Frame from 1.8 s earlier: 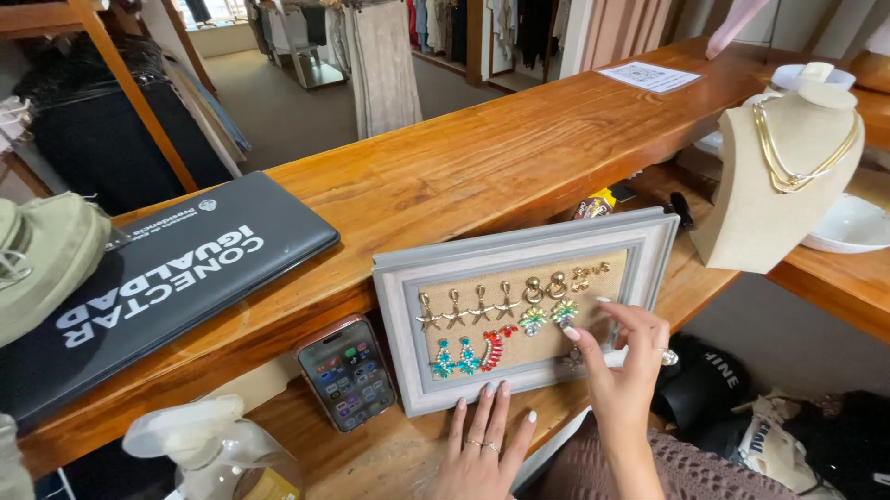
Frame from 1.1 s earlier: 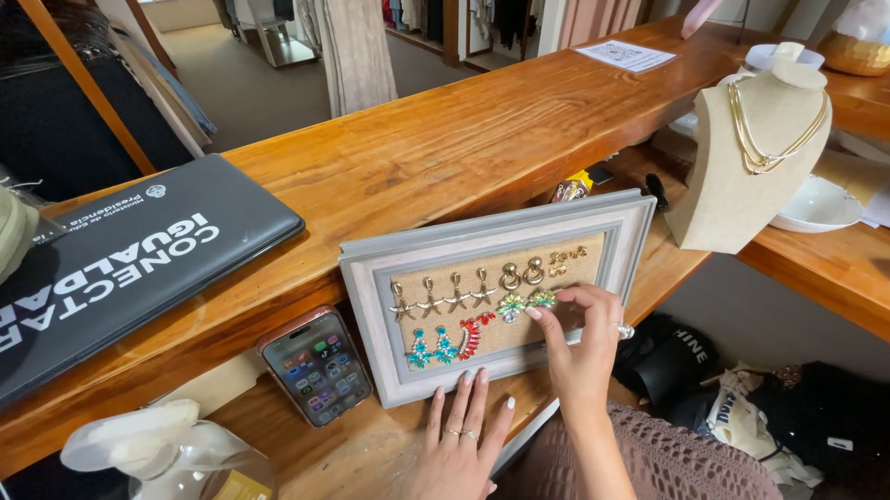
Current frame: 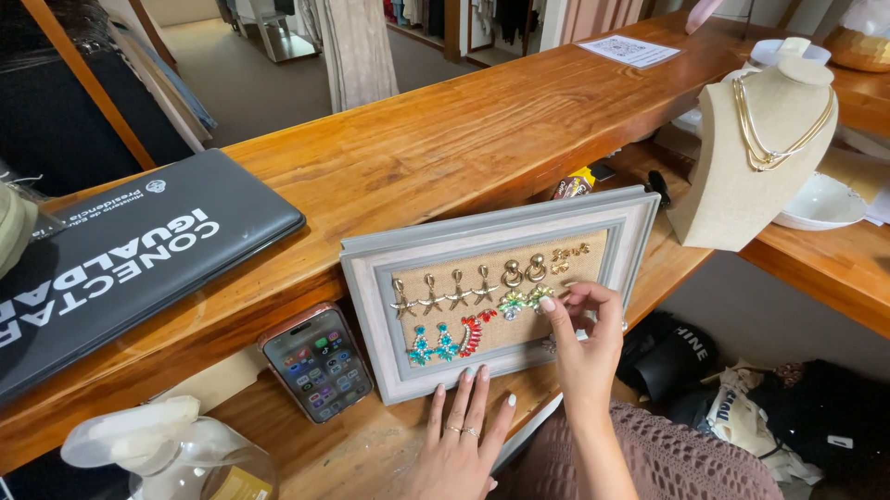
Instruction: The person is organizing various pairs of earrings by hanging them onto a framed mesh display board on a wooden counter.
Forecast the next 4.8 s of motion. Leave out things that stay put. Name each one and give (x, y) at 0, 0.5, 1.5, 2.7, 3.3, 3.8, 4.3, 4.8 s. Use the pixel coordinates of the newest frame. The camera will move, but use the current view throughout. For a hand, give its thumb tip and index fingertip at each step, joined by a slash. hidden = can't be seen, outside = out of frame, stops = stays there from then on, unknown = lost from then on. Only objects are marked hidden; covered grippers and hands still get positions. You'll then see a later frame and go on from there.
green rhinestone earring: (540, 296) (540, 295) (540, 295) (536, 308) (523, 329) stops
green rhinestone earring: (512, 303) (512, 302) (492, 336) stops
right hand: (547, 300)/(571, 295) (510, 314)/(527, 297) (500, 340)/(507, 337) (536, 317)/(555, 311) (529, 336)/(540, 332) (526, 328)/(538, 331) stops

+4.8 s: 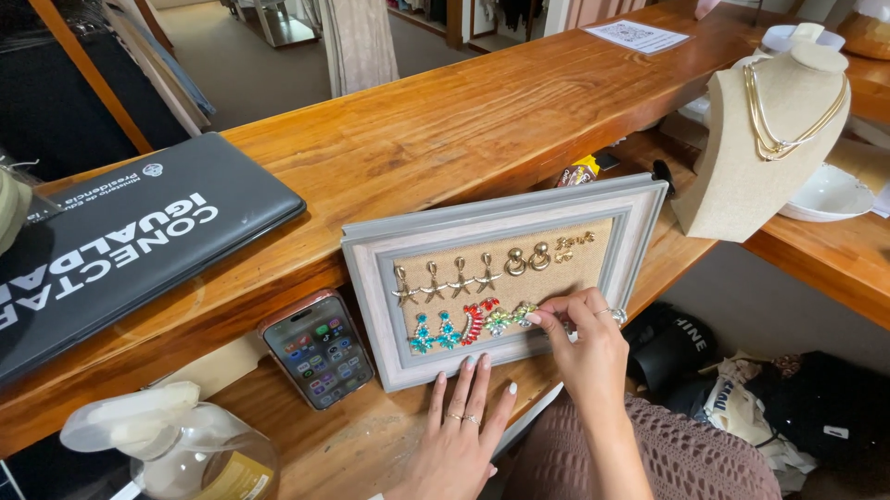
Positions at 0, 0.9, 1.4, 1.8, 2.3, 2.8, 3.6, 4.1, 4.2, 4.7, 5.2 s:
right hand: (532, 312)/(542, 314) (580, 302)/(574, 297) (547, 313)/(559, 320) (558, 318)/(564, 321) (558, 306)/(560, 310) (554, 299)/(575, 305) (540, 312)/(561, 293) (526, 330)/(538, 316) (529, 329)/(537, 318) (526, 321)/(536, 315) (531, 317)/(538, 313)

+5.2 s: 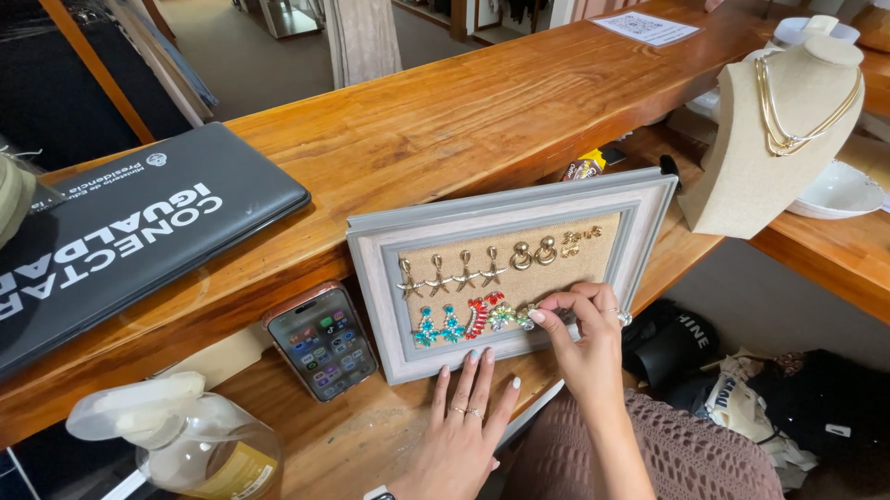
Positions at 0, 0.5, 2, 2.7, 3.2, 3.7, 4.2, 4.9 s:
right hand: (536, 311)/(543, 307) (535, 302)/(540, 301) (496, 331)/(507, 306) (528, 328)/(539, 300) (523, 331)/(542, 300) (522, 328)/(542, 311) (541, 315)/(544, 307) (537, 307)/(542, 298)

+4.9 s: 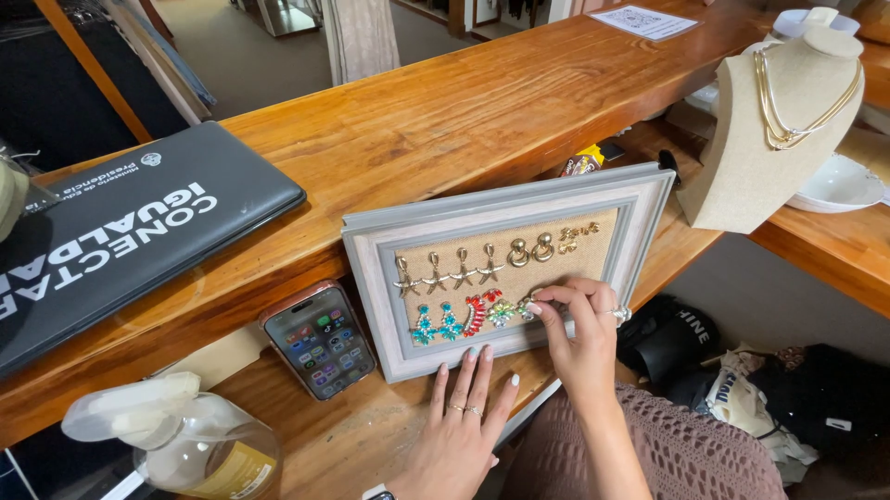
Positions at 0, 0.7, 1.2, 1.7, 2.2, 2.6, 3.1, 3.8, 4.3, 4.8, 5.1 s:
right hand: (535, 303)/(540, 293) (502, 338)/(529, 300) (503, 330)/(520, 301) (516, 324)/(543, 289) (517, 322)/(547, 297) (518, 325)/(544, 299) (522, 322)/(545, 293) (526, 327)/(545, 297) (526, 326)/(543, 298) (524, 324)/(541, 295) (520, 322)/(540, 295)

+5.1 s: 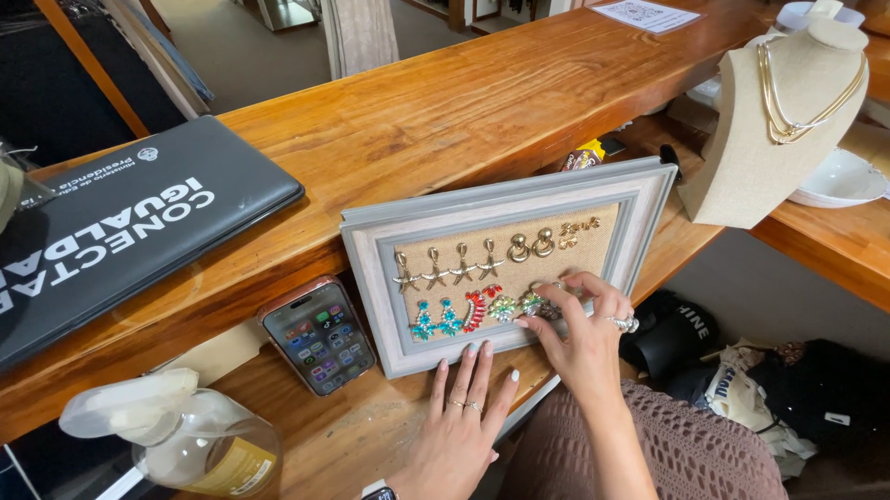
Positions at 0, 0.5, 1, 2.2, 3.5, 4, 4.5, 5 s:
right hand: (521, 318)/(541, 291) (520, 317)/(539, 292) (546, 309)/(586, 281) (514, 310)/(561, 288) (501, 294)/(543, 289) (597, 285)/(590, 272) (560, 291)/(567, 289) (579, 279)/(595, 277)

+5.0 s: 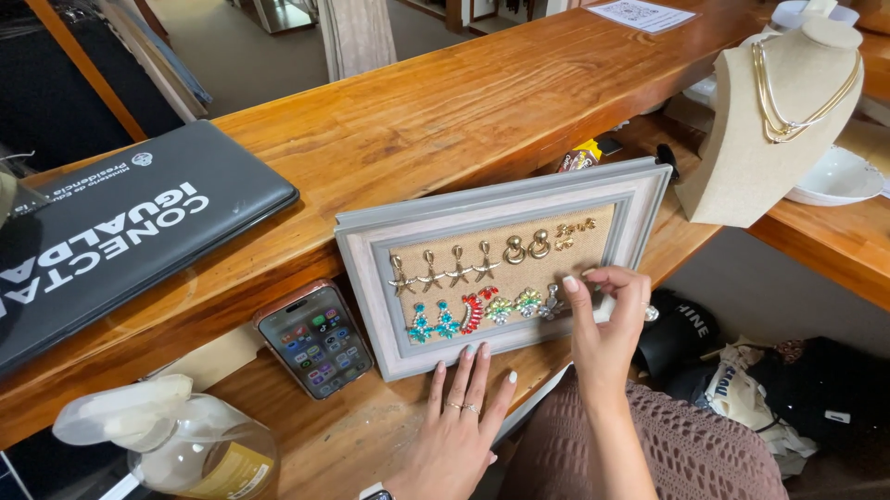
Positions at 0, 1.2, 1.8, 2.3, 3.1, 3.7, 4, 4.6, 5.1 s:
right hand: (573, 279)/(590, 278) (621, 221)/(664, 236) (576, 229)/(631, 234) (584, 230)/(636, 237) (591, 227)/(602, 229) (595, 224)/(600, 228) (596, 218)/(600, 222) (609, 224)/(626, 227) (570, 233)/(580, 228)

